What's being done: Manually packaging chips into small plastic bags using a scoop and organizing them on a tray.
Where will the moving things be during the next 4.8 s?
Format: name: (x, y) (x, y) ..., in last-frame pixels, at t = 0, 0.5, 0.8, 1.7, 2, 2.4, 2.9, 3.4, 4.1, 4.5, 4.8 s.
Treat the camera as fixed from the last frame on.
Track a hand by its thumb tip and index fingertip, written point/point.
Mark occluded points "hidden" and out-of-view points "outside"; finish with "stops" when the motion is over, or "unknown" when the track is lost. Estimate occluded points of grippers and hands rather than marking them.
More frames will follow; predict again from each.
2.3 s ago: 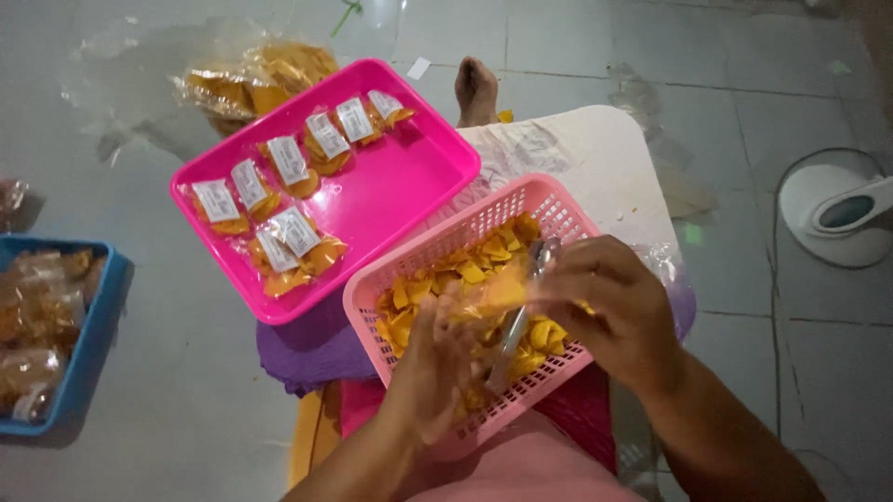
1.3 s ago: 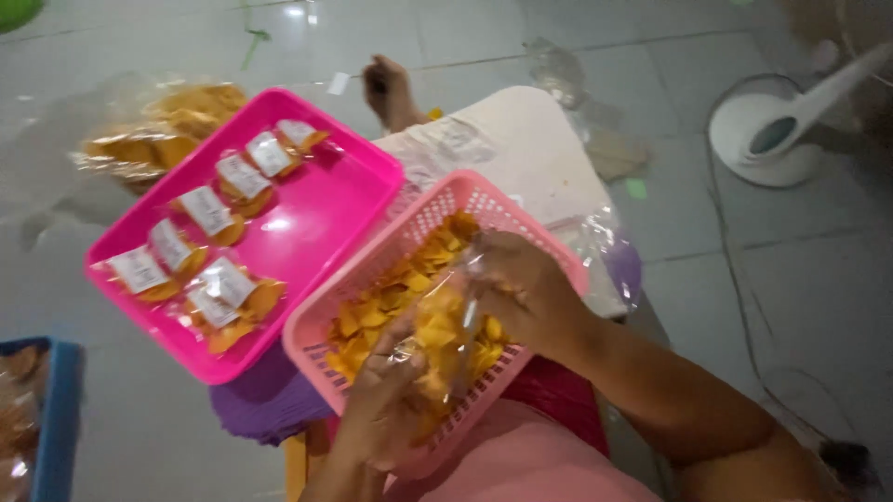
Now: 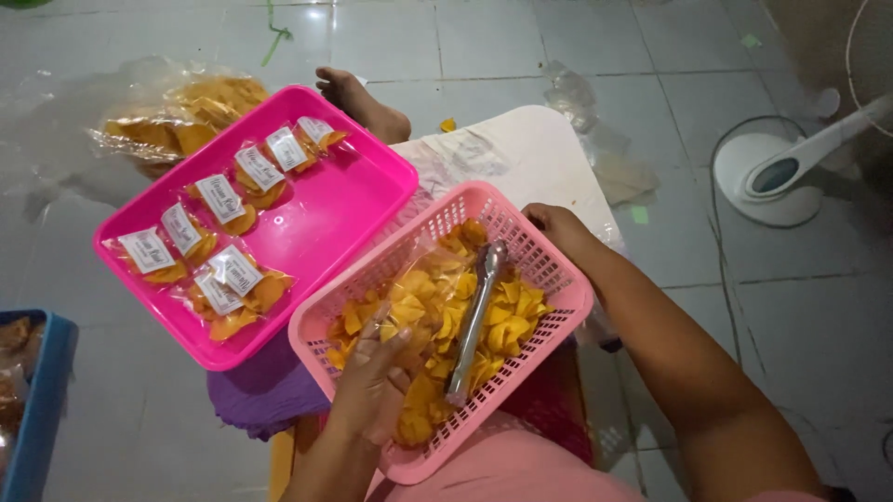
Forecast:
small clear plastic bag of chips: (416, 296) (417, 296) (415, 294) (363, 329) (353, 346) (355, 350) (361, 356) (357, 347) (361, 346) stops
white printed paper label: hidden hidden hidden (479, 262) (463, 274) (459, 311) (434, 332) (473, 318) (458, 338) (448, 344) (439, 345)
left hand: (400, 337)/(393, 305) (403, 333)/(396, 303) (402, 332)/(397, 307) (350, 366)/(324, 313) (341, 376)/(317, 324) (340, 378)/(312, 327) (357, 379)/(338, 332) (342, 375)/(324, 330) (346, 368)/(326, 322) (357, 373)/(336, 326) (357, 372)/(335, 325)
right hand: (529, 239)/(521, 238) (535, 237)/(522, 229) (536, 230)/(528, 227) (504, 279)/(494, 255) (473, 303)/(471, 282) (474, 321)/(469, 316) (445, 335)/(453, 336) (488, 312)/(473, 306) (467, 331)/(460, 329) (459, 340)/(450, 340) (456, 324)/(436, 338)

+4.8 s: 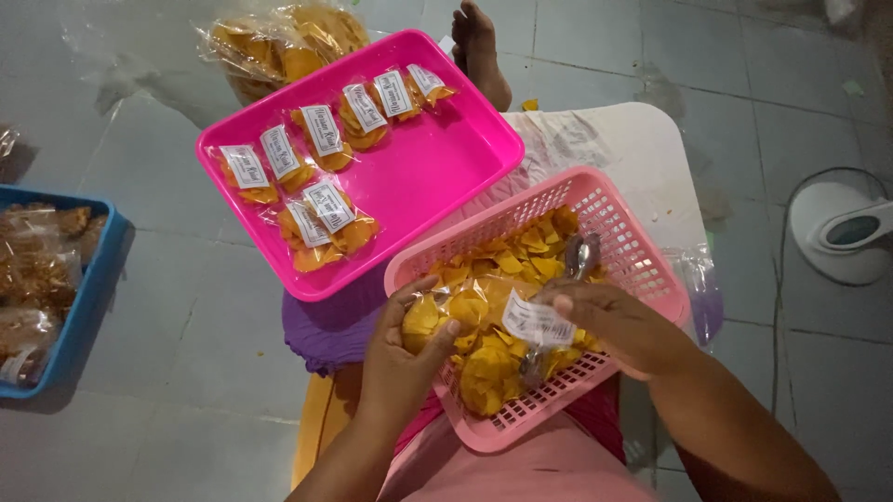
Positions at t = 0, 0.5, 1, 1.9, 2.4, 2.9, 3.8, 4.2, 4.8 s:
small clear plastic bag of chips: (466, 310) (468, 316) (468, 321) (475, 321) (476, 322) (481, 319) (491, 312) stops
white printed paper label: (537, 322) (559, 318) (537, 321) (534, 321) (526, 325) (521, 327) (502, 327) stops
left hand: (455, 332)/(436, 281) (457, 337)/(438, 290) (465, 339)/(450, 293) (479, 336)/(459, 289) (478, 340)/(460, 288) (452, 331)/(457, 288) (447, 319)/(458, 288) (452, 326)/(456, 288) (471, 339)/(458, 285)
right hand: (564, 305)/(531, 315) (562, 330)/(543, 324) (549, 332)/(529, 323) (542, 331)/(528, 323) (543, 331)/(525, 313) (544, 323)/(535, 312) (547, 324)/(537, 304) (548, 332)/(555, 331) (542, 340)/(544, 319)

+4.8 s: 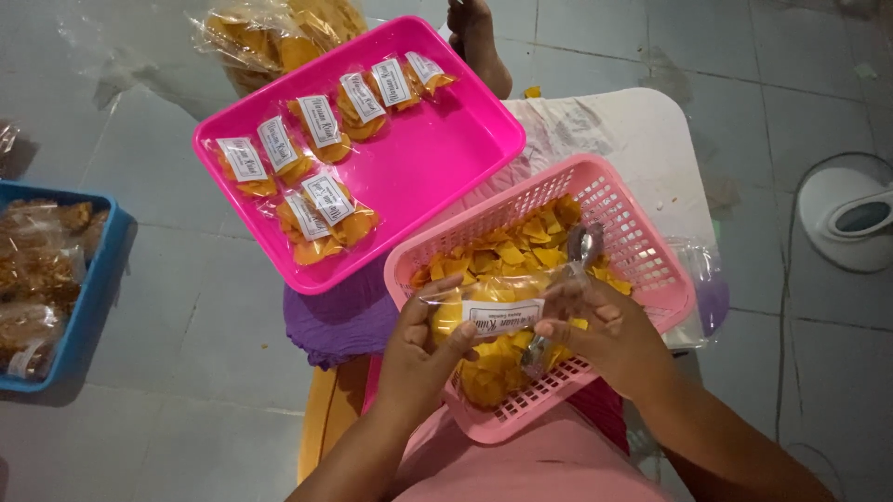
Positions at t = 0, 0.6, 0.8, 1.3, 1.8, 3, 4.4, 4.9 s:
left hand: (472, 333)/(458, 279) (480, 345)/(462, 278) (477, 336)/(462, 276) (472, 339)/(459, 274) (468, 333)/(465, 282) (477, 334)/(471, 284) (490, 347)/(470, 276) (486, 322)/(467, 267)
right hand: (543, 334)/(546, 312) (550, 321)/(549, 311) (544, 334)/(549, 308) (548, 323)/(545, 312) (552, 333)/(545, 320) (548, 321)/(540, 308) (565, 331)/(562, 290) (583, 329)/(579, 301)

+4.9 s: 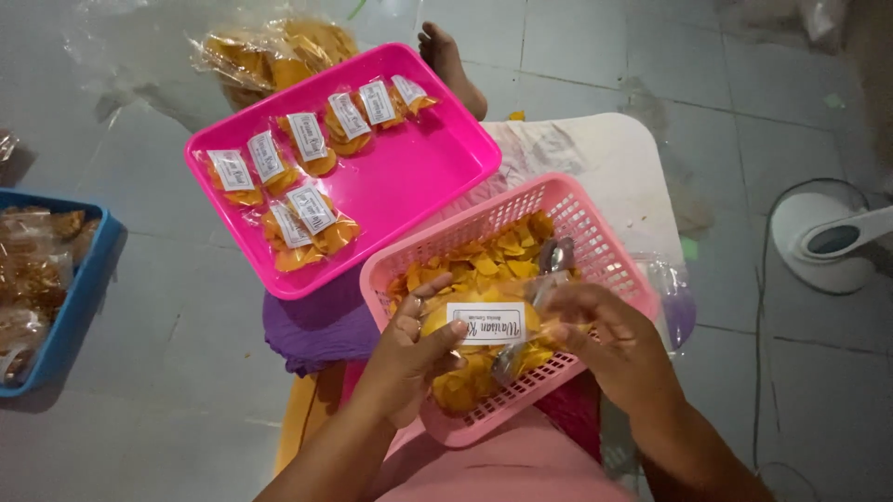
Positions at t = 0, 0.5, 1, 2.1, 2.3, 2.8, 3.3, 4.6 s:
small clear plastic bag of chips: (484, 315) (528, 316) (531, 332) (520, 317) (516, 318) (503, 312) (489, 328) (284, 232)
white printed paper label: (486, 323) (529, 333) (533, 346) (528, 332) (524, 333) hidden hidden (279, 223)
left hand: (461, 330)/(446, 278) (499, 348)/(485, 290) (515, 312)/(516, 304) (491, 308)/(487, 306) (493, 305)/(485, 305) (489, 329)/(488, 309) (487, 332)/(482, 316) (234, 211)/(207, 180)
right hand: (553, 336)/(549, 310) (576, 310)/(588, 275) (569, 312)/(557, 273) (553, 297)/(571, 260) (551, 306)/(538, 304) (528, 328)/(528, 304) (539, 326)/(533, 313) (654, 320)/(655, 301)

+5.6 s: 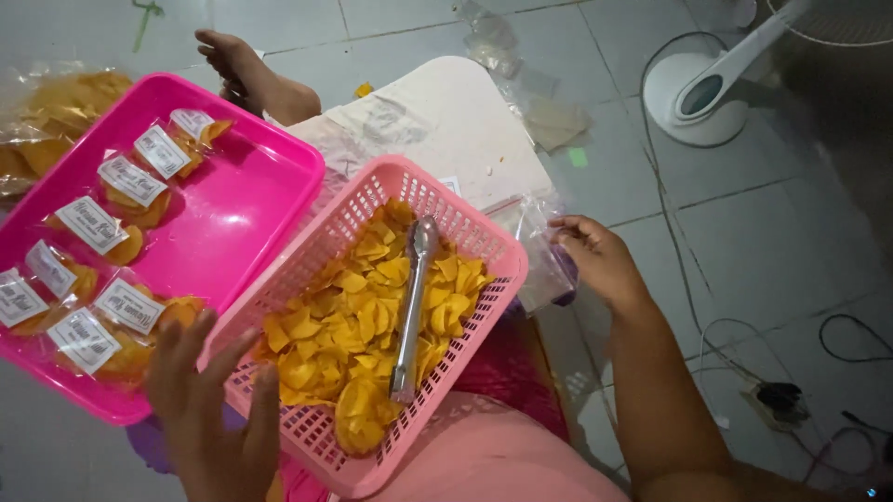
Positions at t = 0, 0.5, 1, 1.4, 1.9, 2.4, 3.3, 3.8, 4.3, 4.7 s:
empty small clear plastic bag: (533, 248) (533, 248) (534, 243) (540, 239) (586, 259) (396, 360) (374, 368) (345, 384) (368, 378) (390, 405)
left hand: (274, 371)/(252, 340) (290, 377)/(272, 351) (278, 386)/(261, 359) (279, 386)/(263, 359) (318, 395)/(308, 367) (363, 434)/(363, 357) (374, 376)/(366, 381) (328, 381)/(332, 382) (380, 397)/(363, 409) (375, 432)/(374, 415)
right hand: (562, 240)/(550, 226) (538, 252)/(544, 239) (544, 247)/(556, 220) (558, 235)/(557, 222) (589, 239)/(594, 224) (439, 340)/(437, 320) (421, 362)/(410, 339) (408, 385)/(411, 393) (379, 405)/(368, 354) (427, 404)/(425, 393)

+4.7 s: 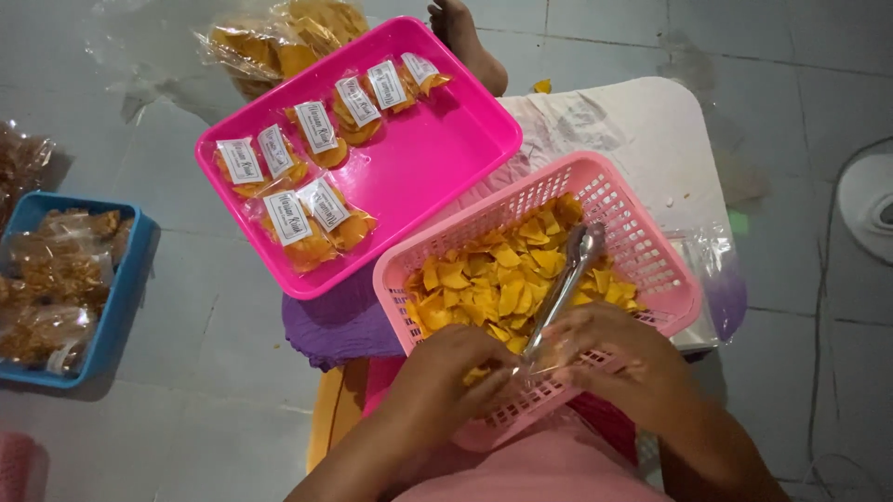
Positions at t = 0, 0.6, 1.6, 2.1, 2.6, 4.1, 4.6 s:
empty small clear plastic bag: (527, 365) (515, 354) (372, 307) (352, 314) (360, 307) stops
metal tongs: (560, 296) (560, 296) (560, 296) (570, 289) (705, 311) (604, 353) (652, 306)
left hand: (506, 384)/(509, 368) (476, 378)/(488, 339) (355, 289)/(379, 257) (322, 294)/(332, 261) (335, 286)/(350, 258) (337, 286)/(351, 261) (346, 285)/(363, 257)
right hand: (563, 380)/(565, 368) (578, 370)/(557, 364) (538, 342)/(518, 330) (577, 311)/(566, 290) (697, 327)/(720, 304) (598, 373)/(622, 336) (646, 316)/(652, 294)

